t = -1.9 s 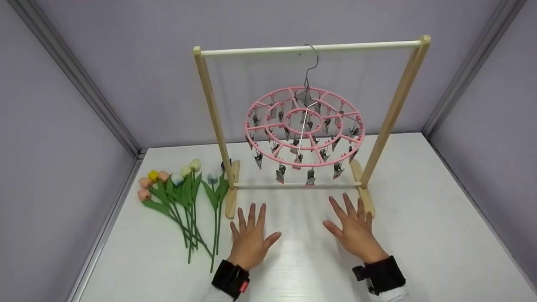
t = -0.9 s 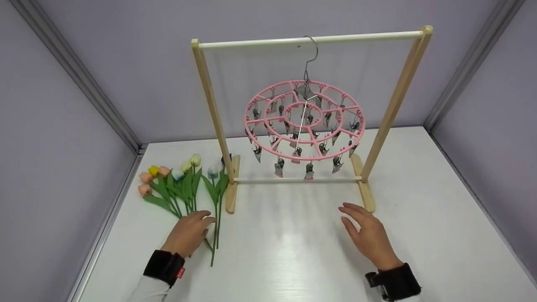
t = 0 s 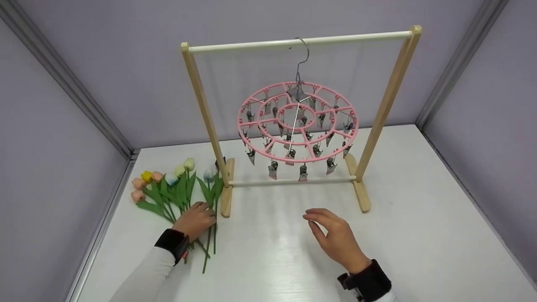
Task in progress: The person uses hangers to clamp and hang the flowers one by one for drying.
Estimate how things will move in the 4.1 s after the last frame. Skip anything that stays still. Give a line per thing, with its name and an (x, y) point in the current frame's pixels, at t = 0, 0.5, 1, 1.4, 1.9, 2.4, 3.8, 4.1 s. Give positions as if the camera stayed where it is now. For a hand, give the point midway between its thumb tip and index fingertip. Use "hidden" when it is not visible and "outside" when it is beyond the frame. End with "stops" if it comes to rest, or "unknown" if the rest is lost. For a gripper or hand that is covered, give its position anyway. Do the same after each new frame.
light blue tulip: (210, 210) (206, 198) (219, 200) (242, 214) (248, 203) (249, 191) (261, 177) (262, 176)
left hand: (213, 217) (209, 198) (219, 198) (240, 205) (248, 193) (249, 181) (261, 165) (262, 164)
right hand: (307, 218) (309, 217) (313, 216) (309, 211) (269, 188) (276, 168) (269, 167) (277, 163)

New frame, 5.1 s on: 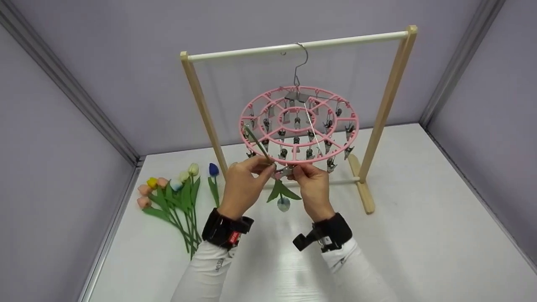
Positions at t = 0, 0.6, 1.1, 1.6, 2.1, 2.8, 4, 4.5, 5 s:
left hand: (275, 163) (280, 162) (279, 161) (270, 159) (265, 167) (260, 169) (232, 226) (221, 227) (216, 211)
right hand: (291, 164) (293, 165) (290, 168) (298, 181) (305, 193) (316, 193) (327, 206) (356, 208) (369, 199)

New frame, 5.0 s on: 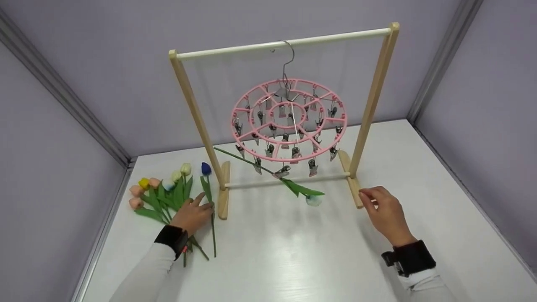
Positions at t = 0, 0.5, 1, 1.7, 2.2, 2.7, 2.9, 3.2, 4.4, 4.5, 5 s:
dark blue tulip: (211, 207) (207, 204) (187, 185) (183, 199) (202, 202) (218, 201) (225, 202) (233, 203) (245, 200) (240, 199) (240, 192)
left hand: (210, 209) (219, 210) (204, 190) (225, 202) (247, 207) (261, 205) (267, 205) (273, 206) (282, 199) (282, 200) (281, 191)
right hand: (359, 192) (364, 195) (364, 202) (345, 208) (323, 212) (298, 215) (293, 216) (284, 215) (282, 215) (293, 203) (310, 163)

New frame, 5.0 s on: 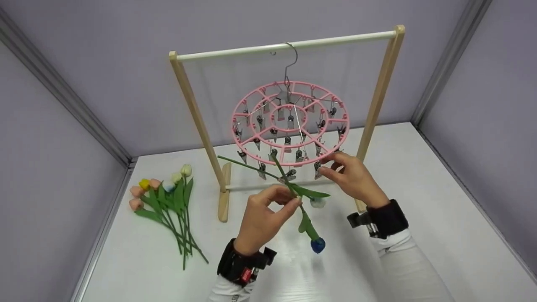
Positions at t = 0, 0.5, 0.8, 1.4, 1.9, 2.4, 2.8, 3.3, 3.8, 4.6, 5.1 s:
dark blue tulip: (300, 204) (296, 189) (292, 184) (294, 182) (295, 180) (297, 180) (292, 181) (292, 182) (289, 182) (291, 182) (295, 181)
left hand: (300, 196) (295, 183) (292, 177) (292, 177) (294, 173) (294, 170) (292, 170) (291, 172) (287, 175) (285, 178) (269, 199)
right hand: (318, 164) (311, 172) (310, 166) (313, 163) (312, 163) (310, 163) (305, 166) (314, 170) (320, 178) (329, 184) (332, 191)

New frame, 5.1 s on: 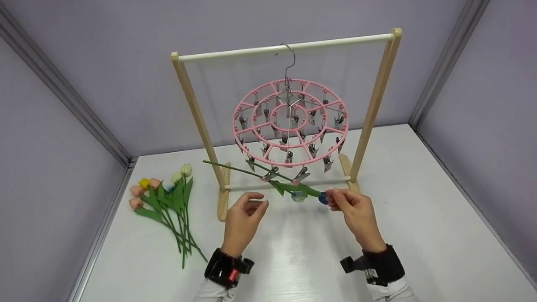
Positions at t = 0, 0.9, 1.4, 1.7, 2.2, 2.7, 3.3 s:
left hand: (267, 198) (196, 225) (188, 224) (192, 228) (190, 218) (195, 224) (196, 208)
right hand: (330, 191) (337, 226) (348, 220) (355, 212) (351, 206) stops

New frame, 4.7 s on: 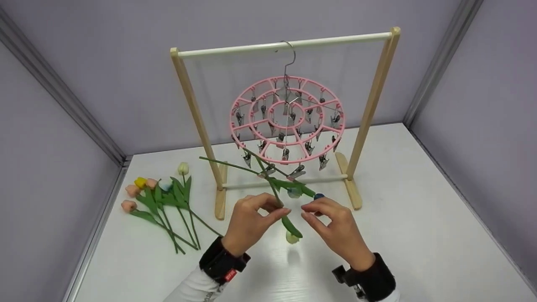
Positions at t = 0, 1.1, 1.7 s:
cream white tulip: (279, 202) (309, 194) (310, 188)
left hand: (286, 208) (311, 191) (312, 182)
right hand: (302, 210) (326, 187) (317, 159)

